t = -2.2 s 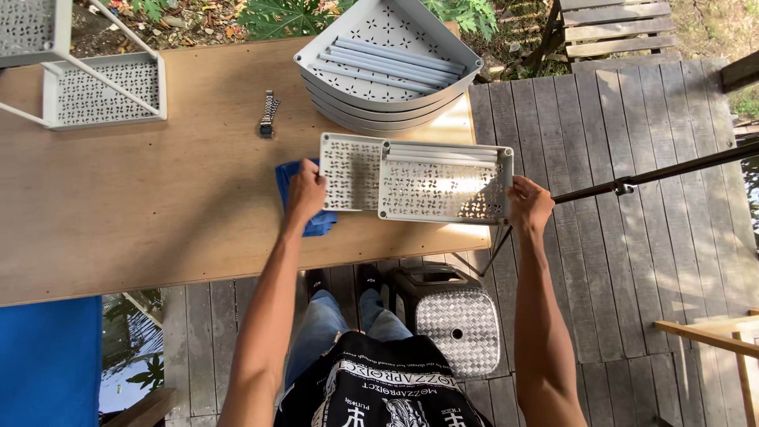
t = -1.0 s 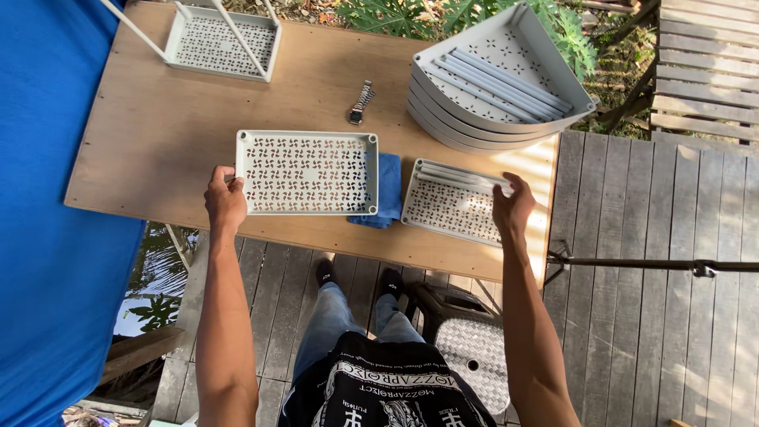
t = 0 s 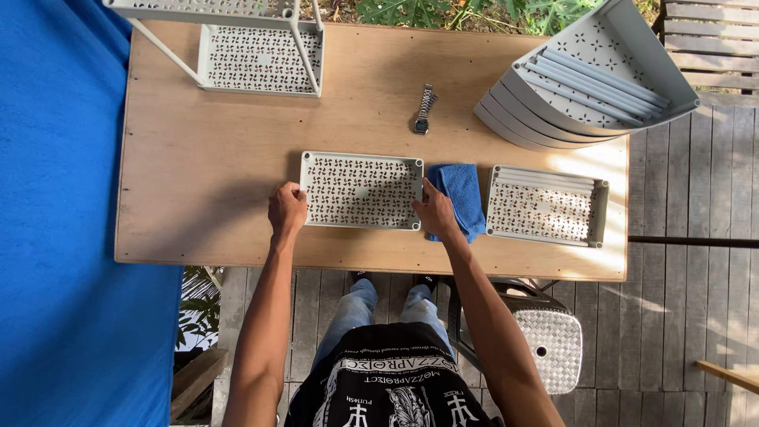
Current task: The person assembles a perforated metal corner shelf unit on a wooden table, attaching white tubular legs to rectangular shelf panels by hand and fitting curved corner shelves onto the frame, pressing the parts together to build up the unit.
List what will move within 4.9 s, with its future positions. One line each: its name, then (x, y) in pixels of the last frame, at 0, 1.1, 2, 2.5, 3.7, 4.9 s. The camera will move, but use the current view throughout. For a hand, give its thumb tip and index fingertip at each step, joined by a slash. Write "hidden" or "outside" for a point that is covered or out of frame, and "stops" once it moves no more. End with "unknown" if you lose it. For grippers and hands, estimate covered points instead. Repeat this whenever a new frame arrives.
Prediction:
white tubular leg: (546, 185) (539, 192) (477, 153) (367, 108) (309, 139) (304, 144)
left hand: (306, 190)/(301, 189) (535, 200)/(538, 180) (506, 157)/(498, 148) (315, 155)/(305, 138) (297, 163)/(295, 149) (297, 167)/(295, 166)
right hand: (411, 202)/(416, 181) (580, 203)/(581, 184) (509, 190)/(509, 181) (343, 150)/(345, 147) (296, 147)/(295, 146) (321, 157)/(320, 136)

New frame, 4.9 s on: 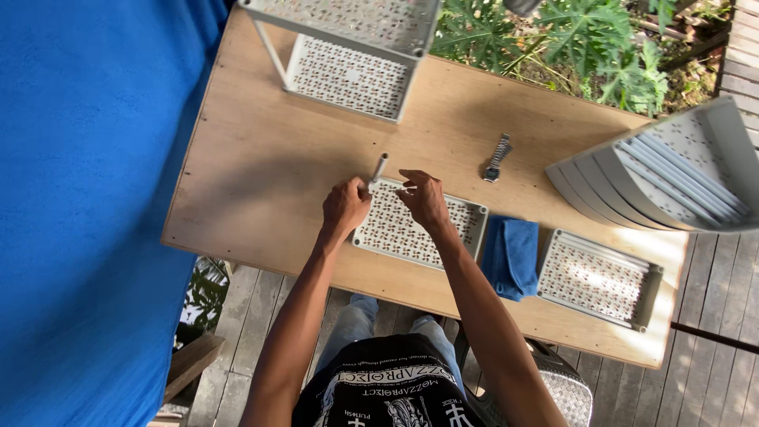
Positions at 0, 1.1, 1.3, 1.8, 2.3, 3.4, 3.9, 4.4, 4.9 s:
white tubular leg: (378, 171) (394, 176) stops
white tubular leg: hidden (647, 282) (637, 288) (641, 280) (586, 224) (531, 211) (522, 212) (523, 213) (532, 205)
left hand: (368, 194)/(365, 191) (605, 284)/(611, 268) (604, 287)/(608, 272) (620, 283)/(599, 266) (606, 227)/(598, 211) (471, 237)/(491, 206) (474, 237)/(492, 206) (475, 237)/(496, 206) (498, 238)/(508, 209)
right hand: (397, 190)/(400, 170) (647, 292)/(656, 278) (644, 288)/(644, 284) (644, 297)/(642, 285) (556, 255)/(555, 253) (502, 219)/(502, 211) (503, 219)/(503, 212) (503, 220)/(505, 210) (565, 241)/(567, 228)

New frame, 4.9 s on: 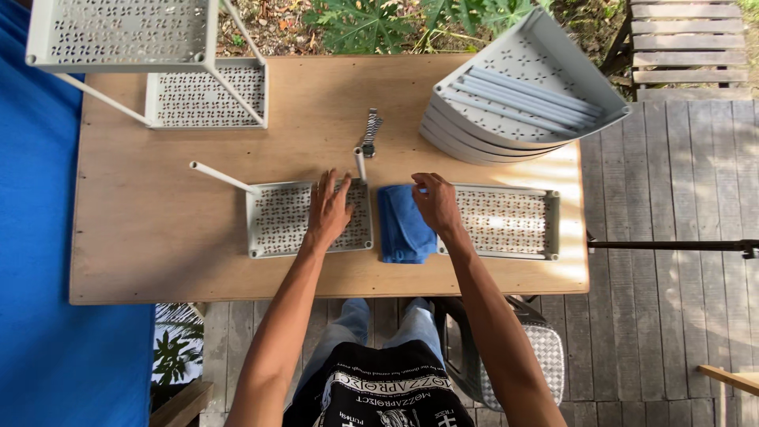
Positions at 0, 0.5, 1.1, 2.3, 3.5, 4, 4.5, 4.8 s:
white tubular leg: hidden (499, 192) (491, 196) (276, 221) (249, 236) (245, 238) stops
left hand: (356, 203)/(351, 173) (482, 213)/(482, 196) (468, 217)/(467, 197) (230, 251)/(225, 241) (241, 243)/(247, 239) (240, 242)/(248, 239) (230, 254)/(238, 249) (285, 260)/(291, 264)
right hand: (415, 187)/(414, 175) (517, 206)/(514, 193) (516, 211)/(516, 207) (242, 252)/(240, 243) (235, 244)/(243, 247) (230, 246)/(236, 247) (235, 254)/(242, 246) (293, 239)/(293, 224)

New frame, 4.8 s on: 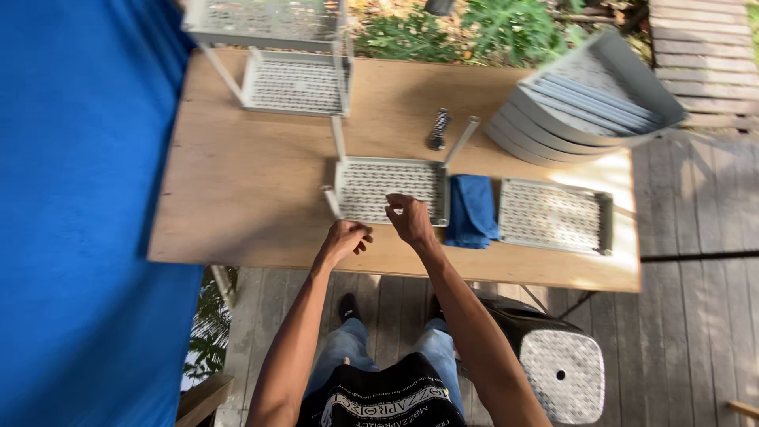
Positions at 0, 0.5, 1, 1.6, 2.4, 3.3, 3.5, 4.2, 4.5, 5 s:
white tubular leg: hidden hidden (563, 246) (543, 212) (488, 195) (471, 214) (468, 209) stops
left hand: (371, 226)/(373, 232) (541, 229)/(540, 223) (534, 247)/(534, 237) (511, 190)/(504, 192) (507, 191)/(498, 172) (444, 222)/(448, 216) (443, 221)/(448, 218) (445, 222)/(450, 218) (441, 221)/(441, 214) (529, 223)/(522, 215)
right hand: (384, 205)/(385, 193) (568, 226)/(560, 220) (566, 253)/(564, 241) (558, 236)/(555, 230) (460, 211)/(461, 208) (452, 222)/(451, 215) (452, 220)/(450, 213) (452, 221)/(450, 215) (454, 227)/(452, 217) (602, 224)/(611, 209)

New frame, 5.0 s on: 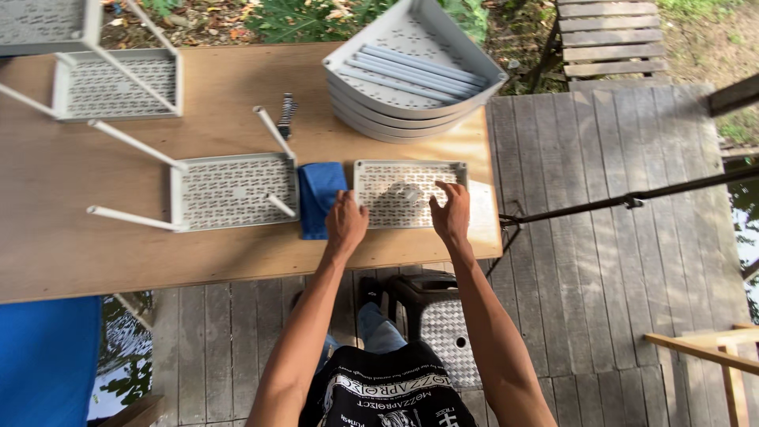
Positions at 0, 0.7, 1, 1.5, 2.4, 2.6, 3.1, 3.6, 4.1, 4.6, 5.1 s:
grey rectangular perforated tray: (410, 195) (421, 190) (398, 157) (232, 137) (210, 139) (212, 140) (217, 143) (205, 142) stops
left hand: (363, 204)/(356, 197) (371, 187)/(358, 192) (321, 158)/(311, 149) (82, 147)/(86, 144) (66, 113)/(90, 117) (73, 114)/(93, 118) (80, 107)/(96, 120) (40, 167)/(88, 163) (77, 198)/(113, 202) (92, 193)/(114, 204) (94, 192)/(117, 199)
right hand: (430, 196)/(437, 179) (490, 197)/(492, 190) (491, 158)/(493, 167) (297, 117)/(301, 82) (248, 112)/(254, 89) (251, 112)/(254, 88) (263, 116)/(263, 92) (256, 116)/(259, 92) (253, 116)/(256, 92) (248, 119)/(252, 93) (246, 115)/(249, 87)

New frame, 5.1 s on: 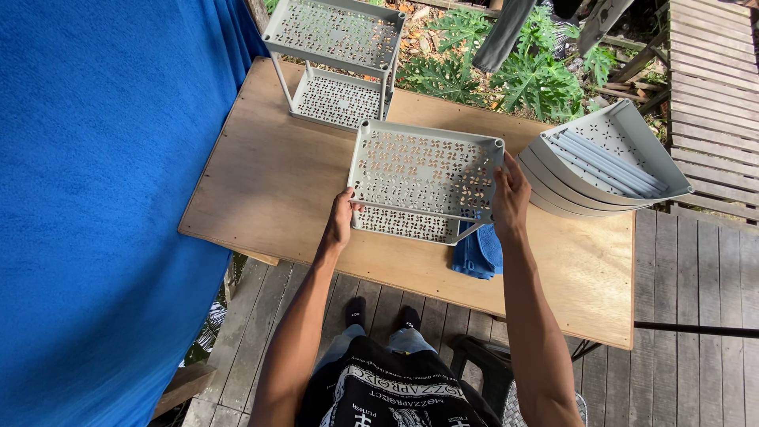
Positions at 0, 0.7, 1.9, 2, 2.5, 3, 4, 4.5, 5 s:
grey rectangular perforated tray: (426, 171) (424, 174) (423, 179) (423, 179) (422, 174) (426, 176) (426, 171) (446, 175) (435, 181)
left hand: (348, 187)/(357, 197) (344, 153)/(342, 144) (448, 133)/(437, 118) (485, 143)/(475, 132) (515, 142)/(486, 151) (516, 138)/(487, 145) (513, 134)/(496, 141) (518, 216)/(512, 195) (491, 231)/(503, 214)
right hand: (496, 168)/(502, 148) (494, 173)/(501, 153) (523, 182)/(514, 173) (527, 183)/(517, 175) (533, 170)/(523, 164) (493, 162)/(490, 149) (495, 164)/(488, 152) (510, 186)/(498, 183) (484, 230)/(475, 224)

